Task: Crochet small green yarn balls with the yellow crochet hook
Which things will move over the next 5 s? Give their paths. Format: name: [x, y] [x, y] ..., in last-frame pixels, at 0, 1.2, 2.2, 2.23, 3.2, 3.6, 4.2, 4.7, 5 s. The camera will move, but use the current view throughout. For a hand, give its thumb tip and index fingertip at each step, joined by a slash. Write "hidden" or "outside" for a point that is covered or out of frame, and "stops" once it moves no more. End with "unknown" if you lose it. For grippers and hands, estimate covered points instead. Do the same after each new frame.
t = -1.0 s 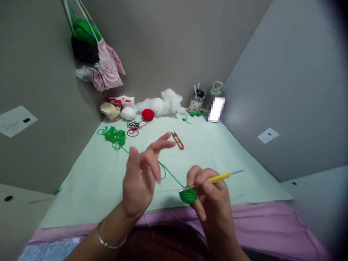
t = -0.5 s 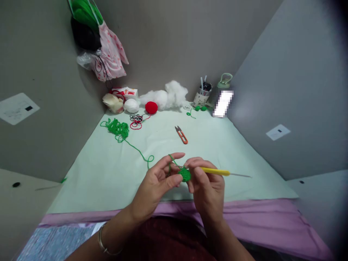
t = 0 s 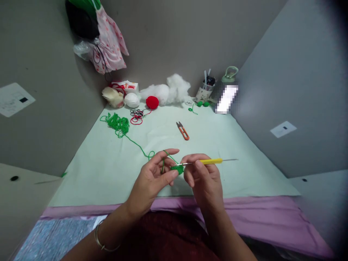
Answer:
yellow crochet hook: [209, 162] [208, 191] [213, 180] [216, 173] [211, 161] [190, 206] [194, 199] [209, 162] [213, 160]
small green crocheted ball: [178, 170] [175, 170] [172, 166] [170, 164] [173, 171] stops
left hand: [181, 170]/[179, 151] [181, 170]/[173, 149] [175, 163]/[177, 153] [174, 163]/[176, 153] [177, 170]/[177, 156] [177, 169]/[174, 151] [176, 164]/[175, 149] [179, 167]/[178, 151] [177, 168]/[176, 152]
right hand: [195, 159]/[189, 161] [184, 176]/[178, 170] [188, 168]/[181, 165] [192, 166]/[184, 164] [198, 161]/[190, 165] [180, 176]/[170, 172] [182, 172]/[173, 168] [189, 160]/[183, 161] [195, 160]/[187, 163]

